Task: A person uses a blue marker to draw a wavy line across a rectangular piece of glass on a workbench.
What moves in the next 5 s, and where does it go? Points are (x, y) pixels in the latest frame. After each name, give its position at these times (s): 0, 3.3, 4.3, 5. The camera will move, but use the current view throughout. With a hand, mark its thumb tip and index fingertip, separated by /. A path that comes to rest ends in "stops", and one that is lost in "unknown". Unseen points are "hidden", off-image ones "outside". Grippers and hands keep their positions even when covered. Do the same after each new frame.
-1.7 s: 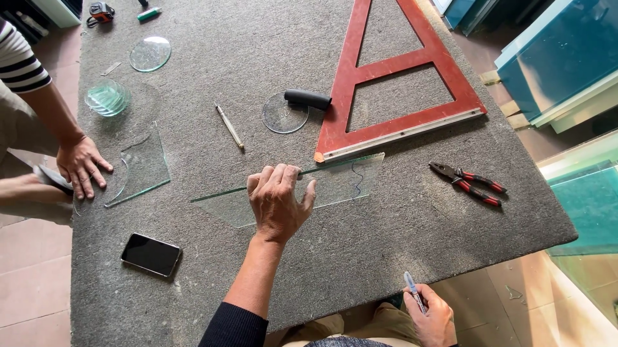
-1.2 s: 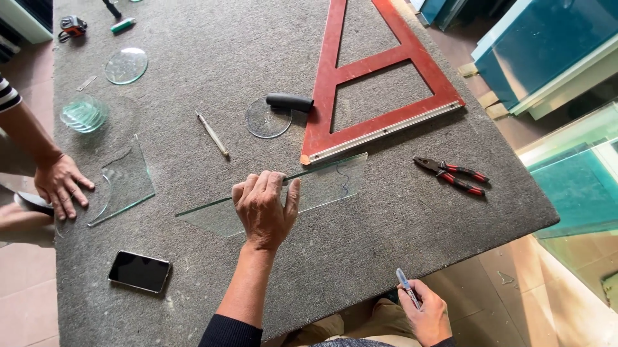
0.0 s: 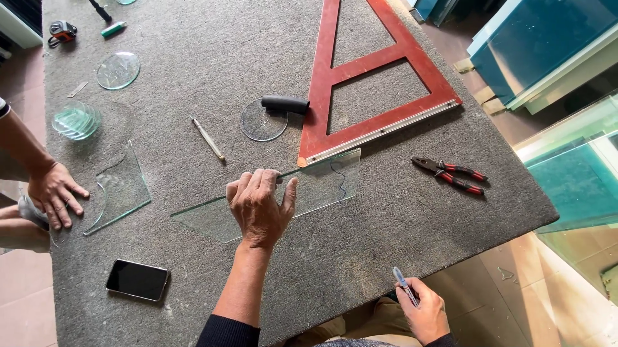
rectangular glass sheet with blue wavy line: (275, 197) (283, 246) stops
white and red marker with blue end: (408, 292) hidden (398, 271) (399, 269)
translucent blue marker cap: (399, 276) hidden (386, 257) (391, 256)
left hand: (295, 177)/(280, 183) (270, 186)/(260, 186) (240, 245)/(206, 243) (270, 257)/(236, 239)

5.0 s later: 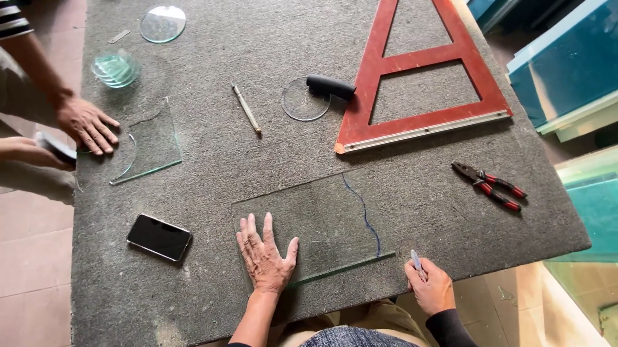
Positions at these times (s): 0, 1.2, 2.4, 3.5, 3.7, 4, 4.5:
rectangular glass sheet with blue wavy line: (309, 232) (311, 233) (305, 241) (293, 242) stops
left hand: (296, 239)/(266, 215) (273, 226)/(251, 217) (258, 211)/(254, 229) (262, 233)/(254, 241) (263, 231)/(232, 224) (263, 244)/(237, 235) (273, 252)/(241, 237)

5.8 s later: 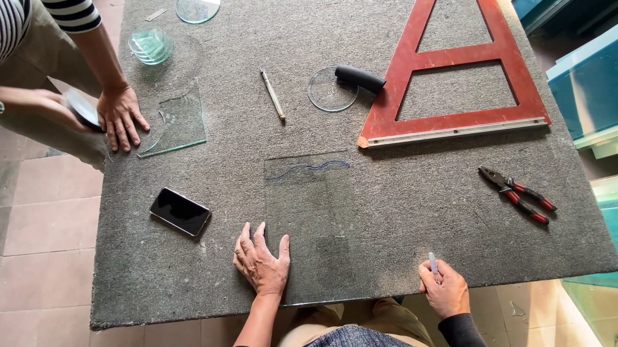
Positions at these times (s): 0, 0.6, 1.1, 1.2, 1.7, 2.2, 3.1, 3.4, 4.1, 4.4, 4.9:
white and red marker with blue end: (436, 275) (436, 274) (382, 294) (377, 294) (384, 276) (545, 214) (365, 150) (360, 154) (364, 149) (368, 147) (372, 146)
translucent blue marker cap: (433, 261) (432, 261) (367, 285) (361, 283) hidden hidden (244, 230) (243, 233) stops
left hand: (286, 237)/(262, 225) (286, 237)/(262, 225) (362, 274)/(363, 278) (356, 272)/(354, 281) (361, 283)/(353, 303) (311, 297)/(315, 303) (261, 231)/(243, 236) (259, 231)/(242, 236) (256, 234)/(239, 234) stops
right hand: (422, 269)/(420, 274) (421, 268)/(418, 274) (370, 294)/(367, 300) (368, 294)/(364, 297) (377, 274)/(372, 281) (533, 210)/(524, 211) (358, 150)/(358, 150) (353, 154)/(350, 152) (359, 147)/(357, 148) (364, 144)/(361, 146) (368, 143)/(365, 144)

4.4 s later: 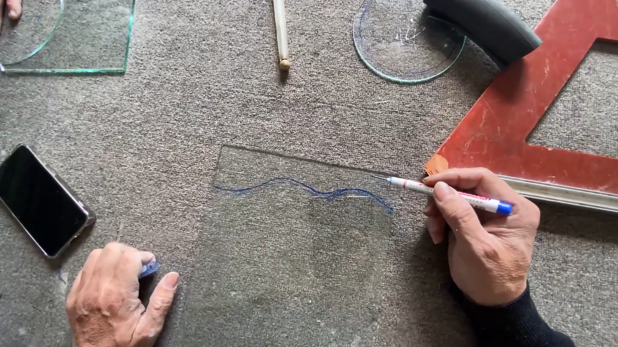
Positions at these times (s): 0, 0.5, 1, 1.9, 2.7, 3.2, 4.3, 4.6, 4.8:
white and red marker with blue end: (447, 194) (456, 194) (430, 206) (416, 260) (405, 202) (398, 198) stops
right hand: (441, 183)/(430, 183) (450, 183)/(440, 181) (421, 197)/(413, 193) (400, 263)/(396, 266) (391, 204)/(386, 194) (388, 199)/(381, 184) stops

